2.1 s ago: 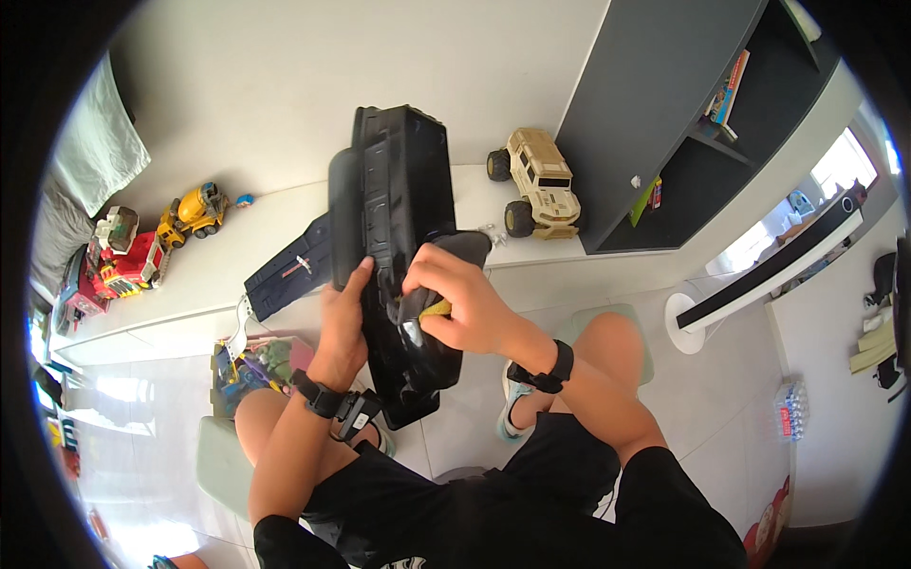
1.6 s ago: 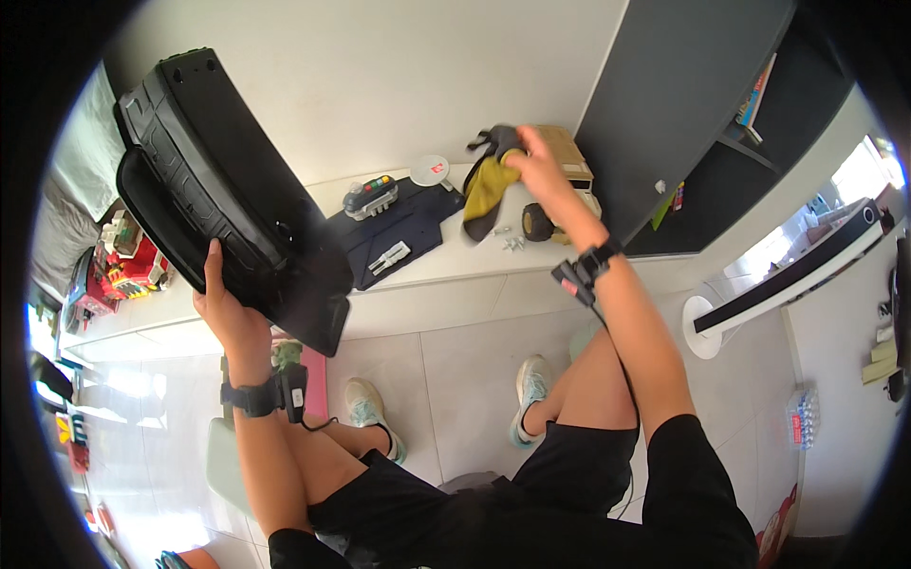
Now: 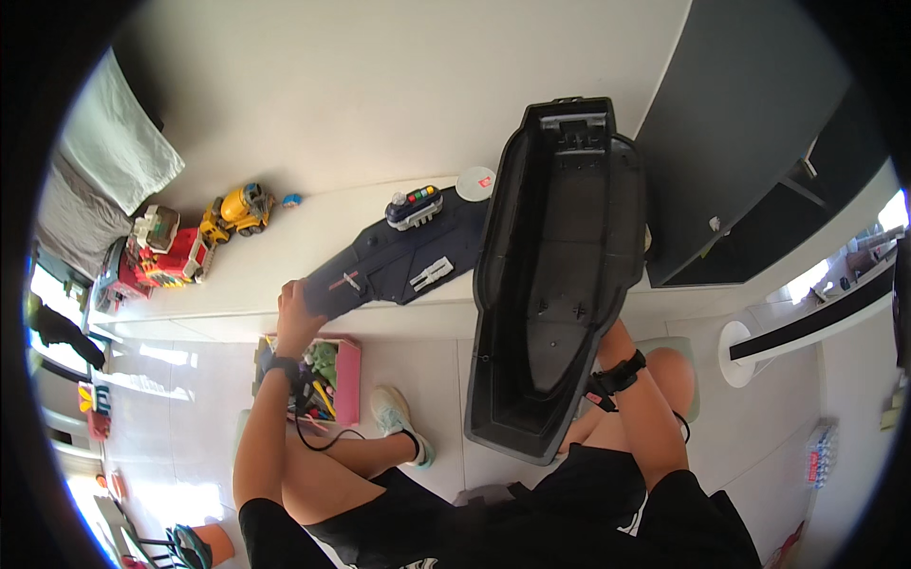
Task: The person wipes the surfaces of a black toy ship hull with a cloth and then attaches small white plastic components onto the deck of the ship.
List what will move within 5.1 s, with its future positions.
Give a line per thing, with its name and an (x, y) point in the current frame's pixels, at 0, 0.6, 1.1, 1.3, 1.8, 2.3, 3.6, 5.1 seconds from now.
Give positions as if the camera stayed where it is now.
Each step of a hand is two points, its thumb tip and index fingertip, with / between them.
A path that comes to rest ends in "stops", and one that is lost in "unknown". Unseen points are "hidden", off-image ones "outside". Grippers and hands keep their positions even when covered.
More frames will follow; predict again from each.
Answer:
black toy ship hull: (555, 277) (526, 272) (495, 297) (473, 313) (433, 274) (401, 260) (422, 234) (407, 198)
navy toy ship deck with tower: (401, 256) (401, 252) (404, 227) (401, 226) (386, 230) (387, 226) (404, 213) (386, 155)
left hand: (321, 319)/(309, 282) (314, 318)/(326, 271) (309, 310)/(324, 272) (306, 316)/(322, 276) (310, 312)/(311, 287) (308, 313)/(312, 291) (348, 290)/(345, 254) (324, 299)/(310, 256)
right hand: (596, 264)/(564, 250) (577, 255)/(540, 251) (523, 298)/(517, 282) (491, 314)/(499, 298) (452, 268)/(471, 270) (418, 251)/(443, 255) (418, 247)/(448, 247) (425, 216)/(444, 208)

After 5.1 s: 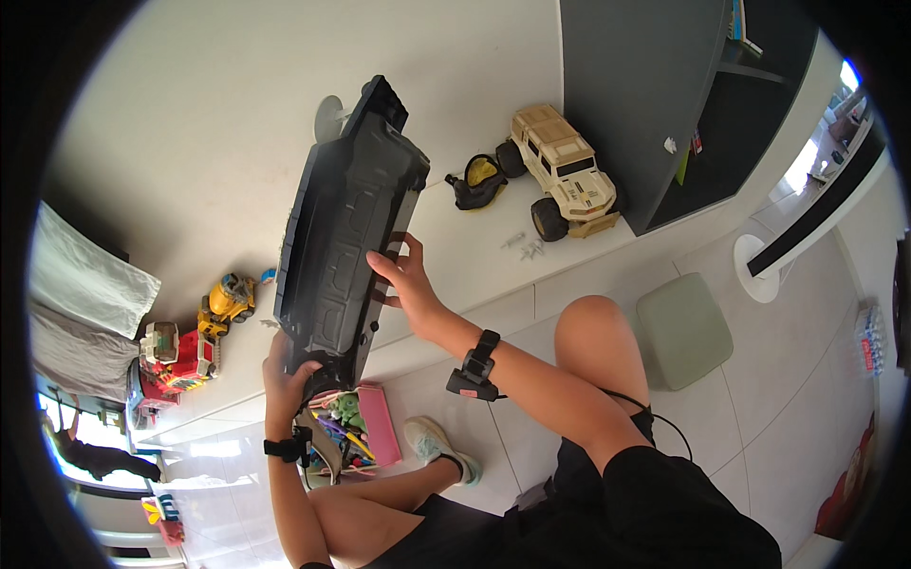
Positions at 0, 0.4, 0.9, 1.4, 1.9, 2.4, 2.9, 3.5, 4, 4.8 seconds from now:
black toy ship hull: (356, 242) (356, 239) (353, 245) (343, 268) (336, 278) (340, 248) (348, 243) (344, 231) (358, 220) (377, 249)
navy toy ship deck with tower: (302, 220) (292, 209) (293, 242) (279, 261) (271, 258) (282, 245) (309, 213) (306, 212) (316, 210) (339, 206)
left hand: (317, 361)/(292, 326) (314, 355)/(290, 318) (324, 338)/(297, 293) (296, 321)/(280, 285) (289, 318)/(272, 281) (307, 329)/(276, 282) (328, 367)/(289, 309) (318, 361)/(284, 311) (327, 368)/(284, 301) (309, 357)/(292, 315)
right hand: (371, 256)/(397, 236) (377, 239)/(391, 224) (394, 211)/(396, 208) (355, 203)/(396, 180) (345, 217)/(392, 190) (366, 237)/(378, 198) (372, 255)/(365, 220) (370, 249)/(369, 206) (385, 233)/(360, 191) (386, 250)/(358, 223)

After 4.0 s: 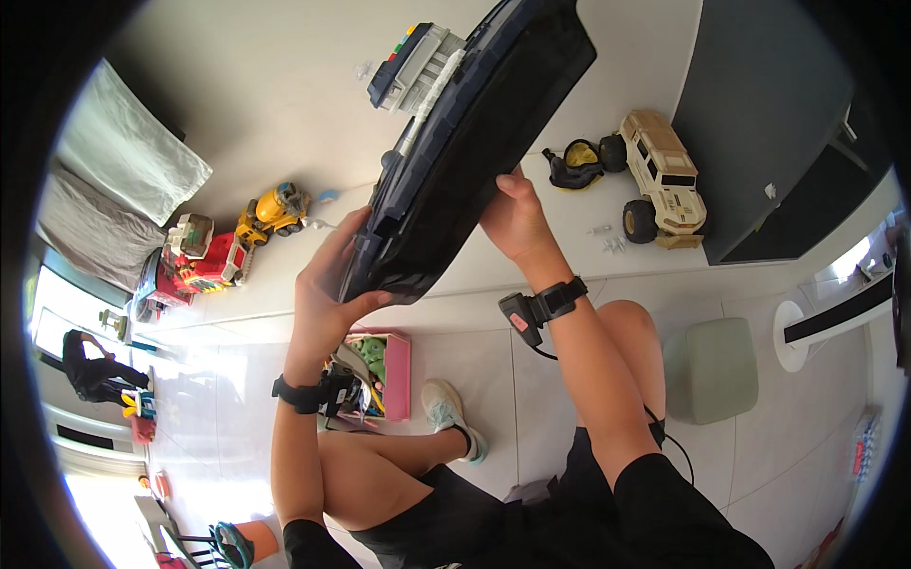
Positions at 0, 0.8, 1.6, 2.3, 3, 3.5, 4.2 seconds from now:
black toy ship hull: (477, 154) (480, 191) (440, 280) hidden hidden hidden hidden
navy toy ship deck with tower: (434, 128) (453, 135) (449, 224) (440, 220) (442, 238) (438, 236) (446, 239)
left hand: (391, 299)/(364, 213) (368, 283)/(367, 231) (371, 279)/(391, 257) (340, 266)/(351, 246) (312, 299)/(319, 291) (310, 266)/(310, 263) (320, 264)/(322, 261)
right hand: (504, 174)/(478, 129) (488, 195)/(460, 161) (459, 277)/(451, 288) (586, 155)/(578, 167) (563, 215)/(563, 212) (560, 220)/(562, 214) (567, 229)/(567, 217)

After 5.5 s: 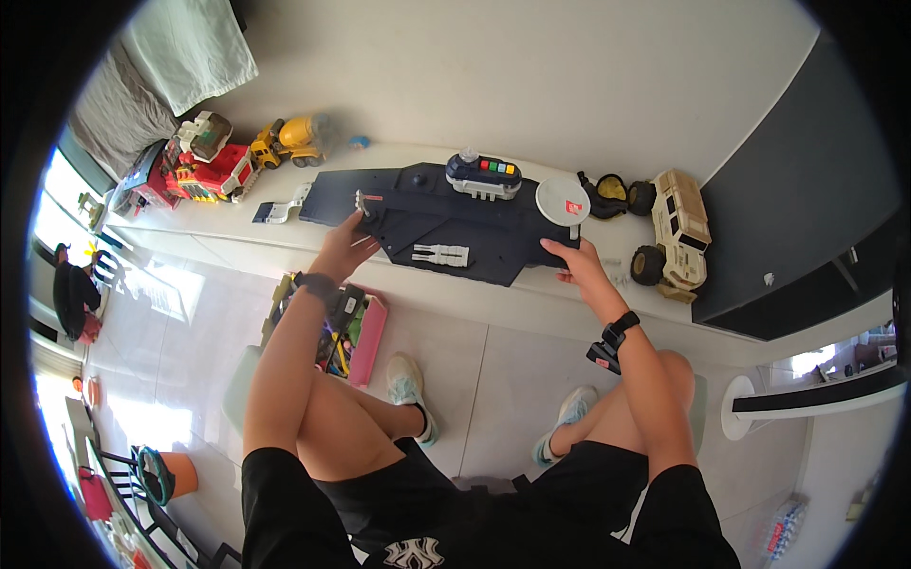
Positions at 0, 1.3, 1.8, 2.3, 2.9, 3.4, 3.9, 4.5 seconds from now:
black toy ship hull: hidden (467, 232) (474, 217) (469, 218) (465, 212) (454, 231) (449, 234) (459, 243)
navy toy ship deck with tower: (444, 220) (455, 194) (466, 178) (490, 178) (481, 175) (451, 181) (466, 197) (505, 220)
left hand: (352, 206)/(366, 219) (407, 177)/(409, 195) (452, 149)/(453, 165) (459, 148)/(465, 158) (438, 138)/(442, 147) (475, 207)/(444, 190) (459, 208)/(455, 201) (481, 211)/(497, 199)
right hand: (546, 240)/(555, 243) (553, 225)/(550, 233) (565, 206)/(550, 230) (555, 226)/(559, 195) (551, 219)/(550, 195) (535, 227)/(531, 206) (524, 233)/(521, 211) (517, 233)/(521, 210)

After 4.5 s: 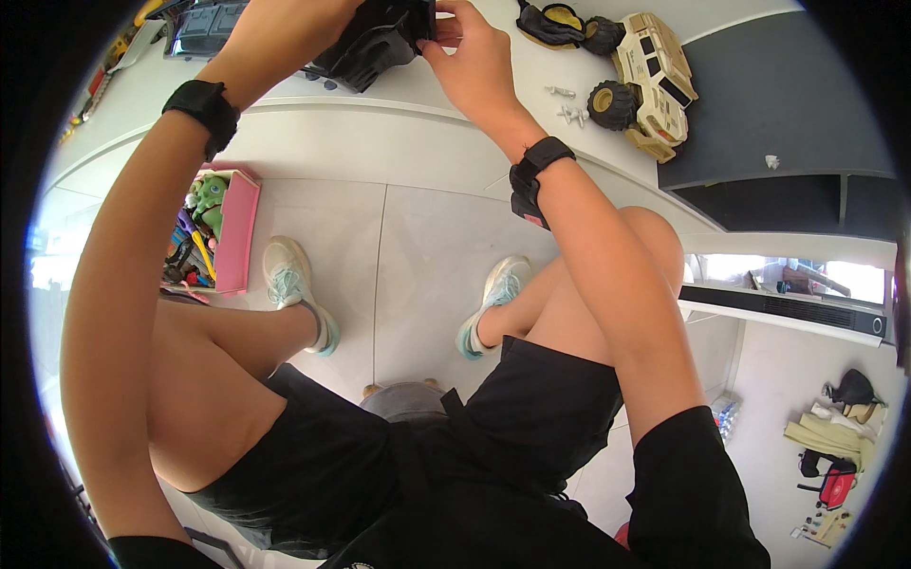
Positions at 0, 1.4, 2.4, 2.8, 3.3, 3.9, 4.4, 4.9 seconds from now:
black toy ship hull: (335, 50) (312, 35) (329, 47) (337, 43) (369, 40) (365, 42) (371, 58) (343, 98)
navy toy ship deck with tower: (413, 11) outside outside outside outside outside (371, 17) (358, 44)
left hand: outside outside (162, 59)/outside (164, 49)/(166, 40) (187, 28)/(186, 28) (168, 41)/(168, 31) (180, 61)/(181, 52) (180, 96)/(187, 58)
right hand: (429, 39)/(438, 10) (429, 35)/(444, 1) (520, 50)/(524, 33) (531, 48)/(529, 36) (579, 55)/(563, 51) (576, 47)/(570, 31) (567, 64)/(560, 40) (556, 46)/(546, 34)

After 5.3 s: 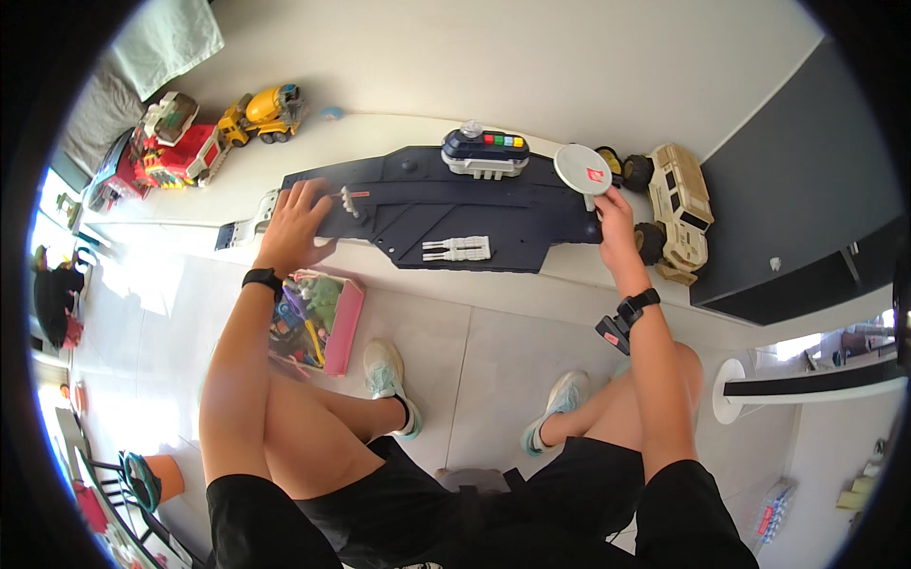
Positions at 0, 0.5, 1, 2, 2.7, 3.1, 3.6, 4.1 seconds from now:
black toy ship hull: hidden hidden hidden (444, 254) (480, 183) (478, 169) (480, 166) (472, 192)
navy toy ship deck with tower: (448, 211) (440, 210) (439, 209) (446, 201) (477, 126) (488, 89) (492, 81) (476, 145)
left hand: (325, 235)/(328, 205) (331, 180)/(327, 151) (344, 184)/(339, 157) (286, 189)/(287, 195) (260, 167)/(273, 174) (244, 172)/(259, 179) (245, 169)/(259, 178) (240, 164)/(248, 164)
right hand: (594, 194)/(590, 180) (580, 196)/(571, 193) (587, 192)/(574, 192) (593, 188)/(585, 203) (652, 157)/(645, 160) (666, 144)/(661, 145) (666, 138)/(672, 153) (654, 152)/(648, 154)

